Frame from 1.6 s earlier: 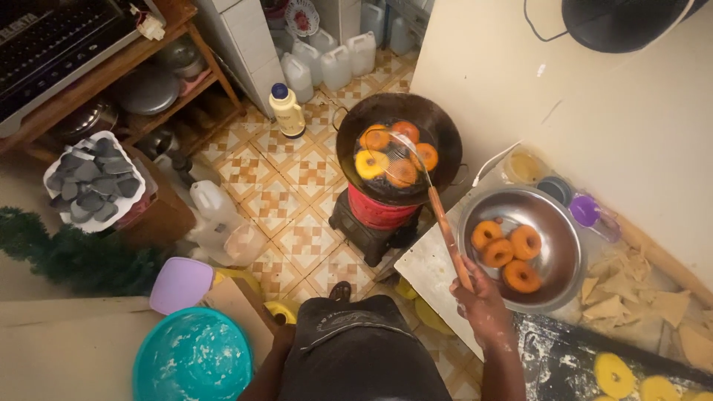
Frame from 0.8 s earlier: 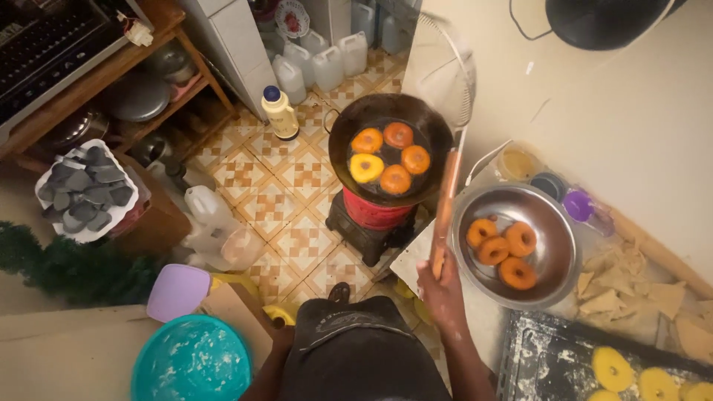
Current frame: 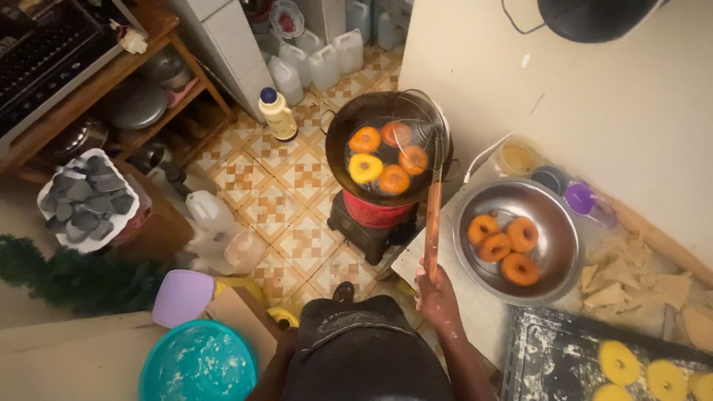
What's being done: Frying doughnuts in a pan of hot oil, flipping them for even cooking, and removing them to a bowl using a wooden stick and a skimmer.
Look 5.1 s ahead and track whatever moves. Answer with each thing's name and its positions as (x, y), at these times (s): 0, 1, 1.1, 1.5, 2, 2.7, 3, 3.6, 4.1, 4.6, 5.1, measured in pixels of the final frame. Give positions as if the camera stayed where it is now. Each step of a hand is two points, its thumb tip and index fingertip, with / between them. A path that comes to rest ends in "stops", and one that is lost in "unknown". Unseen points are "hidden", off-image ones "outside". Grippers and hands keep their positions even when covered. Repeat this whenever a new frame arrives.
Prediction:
wire skimmer with wooden handle: (435, 189) (438, 201) (439, 202) (429, 210) (448, 223) (480, 238) (466, 238) (450, 262) (455, 255) (407, 229) (408, 232)
left hand: (305, 329)/(306, 338) (312, 329)/(308, 335) (311, 330)/(306, 335) (327, 325)/(307, 327) (322, 321)/(319, 323) (319, 365)/(314, 368) (312, 356)/(306, 356) (313, 332)/(312, 330) (316, 334)/(319, 327) (319, 351)/(314, 357) (324, 357)/(317, 358)
right hand: (419, 269)/(418, 264) (425, 283)/(421, 275) (426, 287)/(427, 276) (427, 301)/(428, 274) (450, 314)/(446, 299) (478, 327)/(476, 307) (453, 339)/(456, 318) (429, 362)/(418, 352) (426, 350)/(422, 374) (411, 326)/(411, 302) (417, 329)/(413, 319)

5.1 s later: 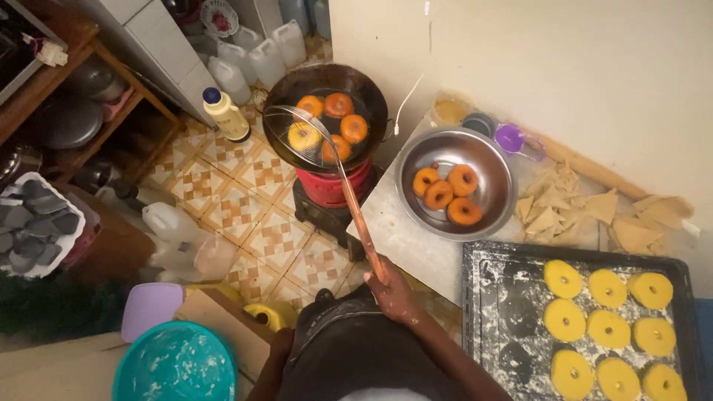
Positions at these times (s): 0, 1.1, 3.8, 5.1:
wire skimmer with wooden handle: (346, 186) (352, 189) (351, 195) (352, 165)
right hand: (365, 272)/(366, 268) (367, 283)/(368, 279) (389, 290)/(384, 265) (363, 242)/(366, 241)

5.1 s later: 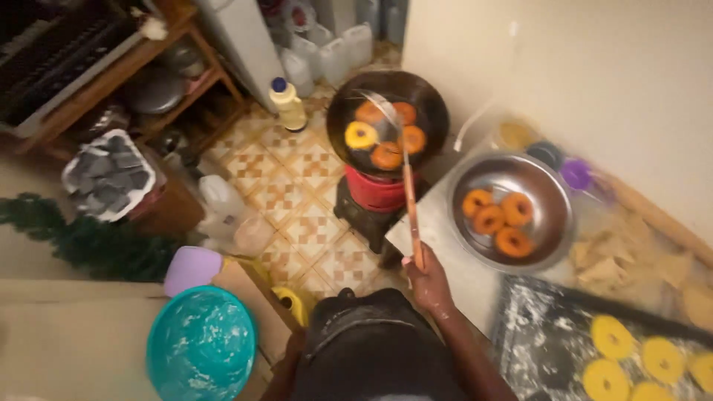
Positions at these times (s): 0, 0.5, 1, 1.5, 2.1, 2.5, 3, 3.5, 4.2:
wire skimmer with wooden handle: (408, 178) (403, 156) (399, 154) (404, 156) (405, 171) (417, 169) (405, 160) (400, 159) (397, 169)
pale yellow doughnut: (360, 135) (360, 135) (360, 135) (360, 142) (355, 153) (355, 145) (355, 145) (355, 145) (351, 155)
right hand: (404, 256)/(407, 255) (405, 224)/(413, 229) (410, 215)/(415, 219) (415, 228)/(424, 232) (423, 247)/(434, 252) (431, 249)/(438, 253) (409, 230)/(411, 229) (411, 219)/(415, 219) (414, 245)/(421, 247)

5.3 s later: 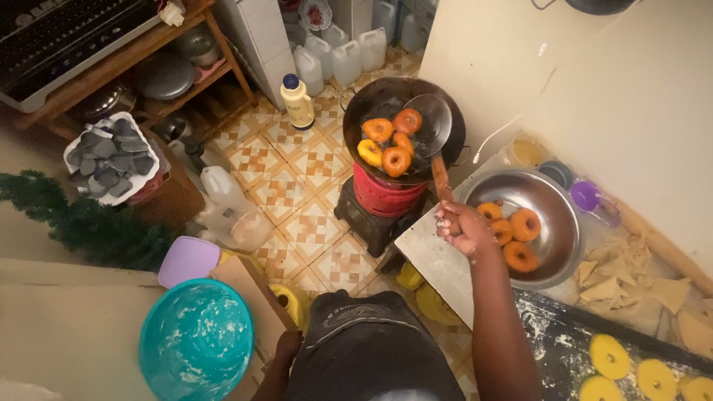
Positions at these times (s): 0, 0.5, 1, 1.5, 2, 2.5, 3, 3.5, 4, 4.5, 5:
wire skimmer with wooden handle: (438, 164) (423, 170) (421, 164) (416, 159) (413, 165) (408, 165) (407, 172) (420, 177) (406, 178) stops
golden-brown doughnut: (378, 129) (378, 129) (382, 117) (402, 98) (406, 112) (409, 112) (398, 125) (420, 119) (403, 122) stops
dark reddish-brown doughnut: (407, 121) (416, 128) (422, 127) (427, 120) (429, 133) (432, 128) (423, 138) (435, 139) (422, 140) stops
golden-brown doughnut: (402, 144) (401, 143) (402, 136) (404, 128) (407, 140) (405, 140) (399, 150) (409, 143) (394, 143) (397, 144) (403, 150)
right hand: (442, 204)/(443, 207) (449, 205)/(431, 208) (451, 195)/(428, 195) (439, 212)/(418, 201) (431, 222)/(411, 210) (423, 227)/(407, 213) (423, 235)/(406, 219) (419, 238)/(405, 224) (407, 235)/(393, 221) stops

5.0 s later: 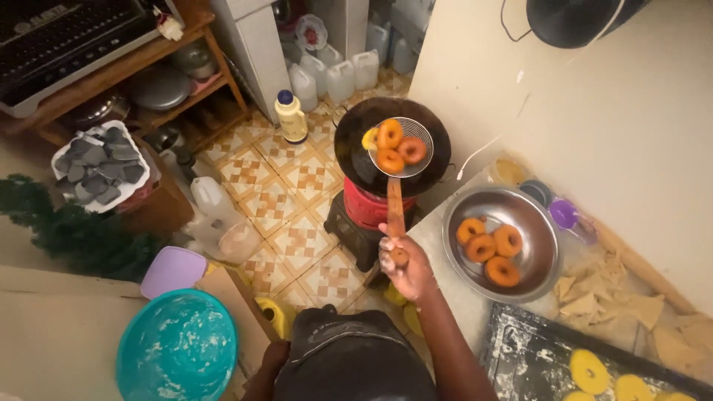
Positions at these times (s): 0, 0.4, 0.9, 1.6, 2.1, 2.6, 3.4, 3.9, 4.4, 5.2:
wire skimmer with wooden handle: (394, 185) (392, 186) (393, 183) (392, 186) (389, 185) (382, 185) (381, 198) (455, 244) (539, 295) (488, 251)
golden-brown doughnut: (389, 135) (374, 133) (377, 134) (383, 151) (376, 148) (370, 143) (372, 149) (437, 185) (514, 227) (504, 227)
dark reddish-brown doughnut: (412, 150) (398, 144) (402, 141) (409, 138) (399, 133) (399, 134) (403, 150) (466, 185) (542, 227) (530, 245)
golden-brown doughnut: (390, 160) (379, 160) (384, 159) (406, 163) (403, 159) (393, 160) (384, 173) (448, 210) (527, 257) (506, 263)
left hand: (293, 349)/(291, 351) (296, 350)/(294, 348) (294, 353)/(291, 355) (292, 355)/(292, 360) (296, 351)/(293, 357) (293, 349)/(291, 351) (301, 361)/(294, 362) (301, 348)/(295, 354) (315, 325)/(309, 323) (288, 307)/(289, 308)
right hand: (395, 242)/(383, 226) (398, 245)/(384, 229) (398, 246)/(384, 230) (389, 247)/(379, 230) (392, 248)/(378, 233) (388, 257)/(379, 234) (394, 261)/(379, 248) unknown

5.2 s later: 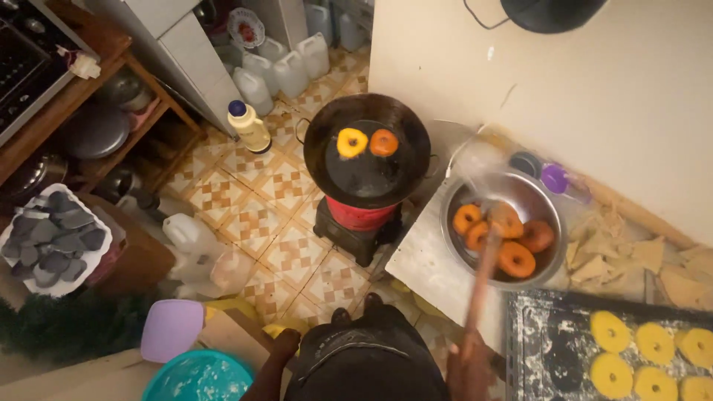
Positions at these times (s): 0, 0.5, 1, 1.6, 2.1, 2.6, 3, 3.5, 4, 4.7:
wire skimmer with wooden handle: (488, 251) (393, 165) (369, 178) (367, 203) (361, 195) (393, 171) (396, 179) (394, 187) (404, 183) (402, 178)
pale yellow doughnut: (351, 141) (351, 141) (351, 141) (329, 170) (311, 173) (307, 163) stops
golden-brown doughnut: (383, 143) (383, 143) (383, 143) (383, 143) (383, 143) (383, 143) (383, 143) (351, 163) (329, 166) (329, 166)
left hand: (297, 341)/(298, 341) (299, 327)/(300, 337) (281, 329)/(276, 329) (284, 334)/(279, 335) (277, 332)/(275, 330) (281, 344)/(280, 343) (277, 338)/(273, 338) stops
right hand: (453, 349)/(461, 348) (382, 243)/(388, 240) (361, 239)/(368, 258) (366, 277)/(373, 295) (368, 275)/(371, 287) (381, 253)/(391, 250) (392, 250)/(391, 251) (392, 269)/(395, 274) (397, 270)/(399, 270) (392, 267)/(393, 272)

